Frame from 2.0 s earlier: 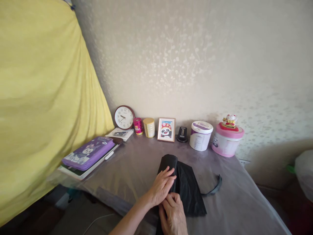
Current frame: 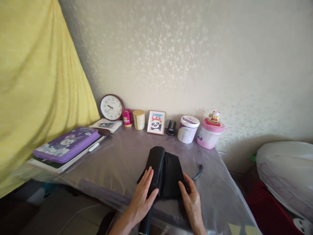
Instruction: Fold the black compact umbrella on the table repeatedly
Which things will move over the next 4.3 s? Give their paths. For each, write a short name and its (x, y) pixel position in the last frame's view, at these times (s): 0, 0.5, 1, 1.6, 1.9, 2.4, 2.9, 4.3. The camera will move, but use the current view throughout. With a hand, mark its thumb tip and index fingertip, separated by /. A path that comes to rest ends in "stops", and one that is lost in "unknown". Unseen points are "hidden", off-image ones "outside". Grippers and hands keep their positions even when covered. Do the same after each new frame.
right hand: (181, 182)/(184, 174) (180, 183)/(180, 182) (169, 180)/(171, 176) (158, 174)/(157, 170) (154, 178)/(151, 175) (149, 186)/(147, 181) (149, 187)/(145, 184) (178, 178)/(174, 171)

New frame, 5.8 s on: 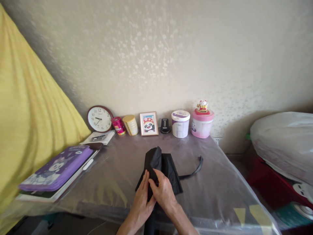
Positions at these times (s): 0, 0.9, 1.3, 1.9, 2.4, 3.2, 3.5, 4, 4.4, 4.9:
left hand: (155, 190)/(149, 172) (164, 171)/(169, 169) (152, 158)/(154, 152) (157, 173)/(161, 167) (156, 187)/(150, 168) (155, 185)/(148, 169) (154, 185)/(148, 169) (155, 186)/(149, 169) (147, 193)/(146, 170) (166, 177)/(171, 176)
right hand: (152, 180)/(150, 170) (145, 193)/(142, 183) (146, 194)/(143, 195) (149, 200)/(142, 200) (177, 175)/(177, 167) (174, 171)/(175, 166) (166, 174)/(167, 166) (152, 176)/(152, 167) (146, 186)/(143, 178) (145, 194)/(142, 185)

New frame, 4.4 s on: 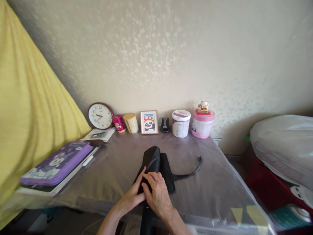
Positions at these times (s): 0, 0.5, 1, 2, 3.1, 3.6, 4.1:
black compact umbrella: (153, 177) (153, 177) (154, 176) (153, 174) (148, 175) (146, 176) (145, 175)
left hand: (146, 190)/(145, 168) (165, 175)/(170, 174) (151, 149)/(153, 145) (160, 171)/(161, 164) (149, 186)/(147, 171) (144, 194)/(138, 173) (144, 188)/(132, 173)
right hand: (145, 184)/(142, 176) (144, 191)/(141, 182) (144, 192)/(139, 190) (146, 200)/(142, 204) (168, 189)/(162, 183) (171, 185)/(167, 180) (173, 184)/(168, 181)

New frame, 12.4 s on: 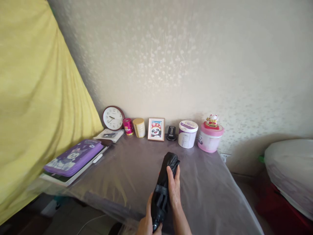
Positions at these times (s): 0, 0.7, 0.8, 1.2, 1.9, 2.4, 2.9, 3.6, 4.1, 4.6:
black compact umbrella: (164, 185) (163, 186) (164, 186) (164, 185) (156, 187) (150, 186) (147, 187) (147, 187) (150, 187) (151, 187)
left hand: (157, 226)/(149, 195) (153, 225)/(151, 193) (155, 226)/(150, 193) (163, 208)/(150, 181) (156, 196)/(154, 175) (152, 190)/(154, 173) (150, 190)/(152, 173) (148, 195)/(149, 172) (149, 199)/(149, 176) (150, 200)/(149, 177)
right hand: (169, 168)/(176, 162) (170, 166)/(178, 163) (170, 166)/(177, 164) (171, 165)/(178, 162) (164, 165)/(169, 162) (166, 201)/(163, 197) (166, 194)/(162, 194) (159, 183)/(155, 182) (155, 181)/(150, 184) (151, 180)/(149, 180)

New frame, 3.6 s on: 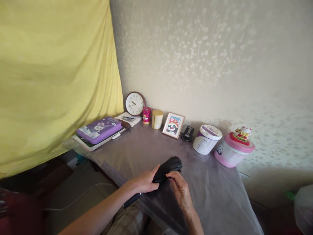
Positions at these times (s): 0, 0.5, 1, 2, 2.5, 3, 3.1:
black compact umbrella: (158, 178) (160, 179) (162, 179) (163, 175) stops
left hand: (158, 185)/(161, 165) (157, 189)/(161, 168) (158, 191)/(161, 169) (155, 187)/(154, 172) (150, 188)/(152, 171) (155, 186)/(154, 172) (155, 186)/(154, 172)
right hand: (171, 179)/(167, 177) (167, 176)/(161, 176) (163, 173)/(161, 172) (164, 174)/(161, 164) (163, 173)/(159, 168) (167, 170)/(164, 172) (169, 170)/(165, 171)

